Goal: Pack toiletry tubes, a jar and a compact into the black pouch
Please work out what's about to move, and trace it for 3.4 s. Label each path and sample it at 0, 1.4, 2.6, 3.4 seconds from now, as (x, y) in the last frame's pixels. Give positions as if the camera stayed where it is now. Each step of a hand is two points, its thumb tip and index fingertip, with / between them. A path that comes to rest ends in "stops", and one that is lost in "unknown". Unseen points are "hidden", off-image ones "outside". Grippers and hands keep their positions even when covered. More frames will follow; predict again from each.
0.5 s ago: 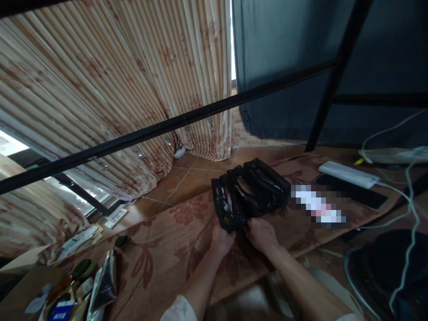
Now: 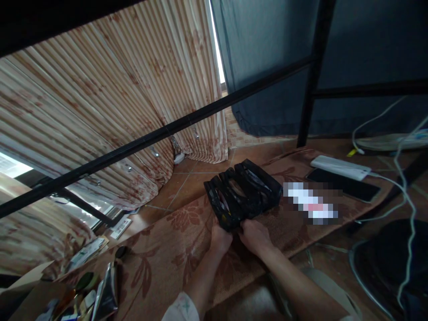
left hand: (233, 229)/(228, 215) (228, 234)/(229, 234) (230, 234)/(232, 238) (232, 235)/(232, 238)
right hand: (240, 229)/(242, 231) (244, 227)/(244, 230) (253, 226)/(251, 226) (269, 222)/(267, 218)

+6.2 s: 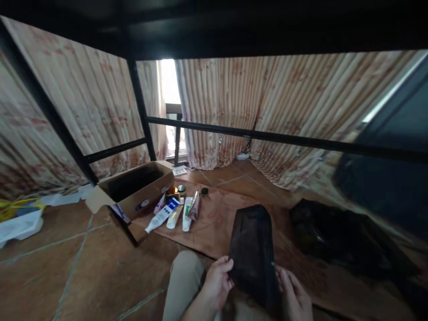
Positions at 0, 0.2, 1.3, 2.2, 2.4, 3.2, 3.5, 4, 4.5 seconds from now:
empty black mesh pouch: (253, 254) (266, 272) (264, 280) (248, 271) (254, 269) (258, 273) (258, 273) (263, 272) (264, 248)
left hand: (233, 260)/(231, 262) (245, 278)/(243, 278) (261, 285)/(258, 287) (232, 266)/(230, 273) (225, 264)/(226, 266) (232, 275)/(241, 263) (224, 271)/(232, 251) (242, 294)/(244, 260) (237, 250)/(246, 238)
right hand: (286, 275)/(277, 268) (287, 274)/(279, 266) (272, 289)/(266, 290) (269, 300)/(265, 280) (286, 295)/(283, 278) (286, 299)/(276, 267) (292, 293)/(289, 270) (286, 289)/(283, 266) (294, 274)/(279, 262)

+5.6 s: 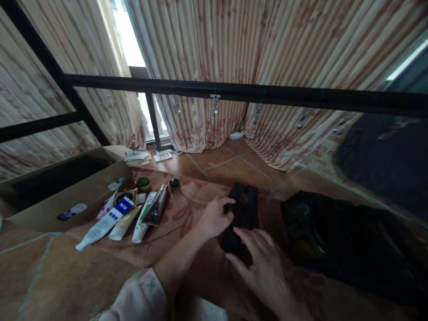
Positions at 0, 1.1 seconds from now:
left hand: (229, 215)/(237, 203) (241, 221)/(244, 220)
right hand: (231, 255)/(234, 233) (268, 260)/(265, 249)

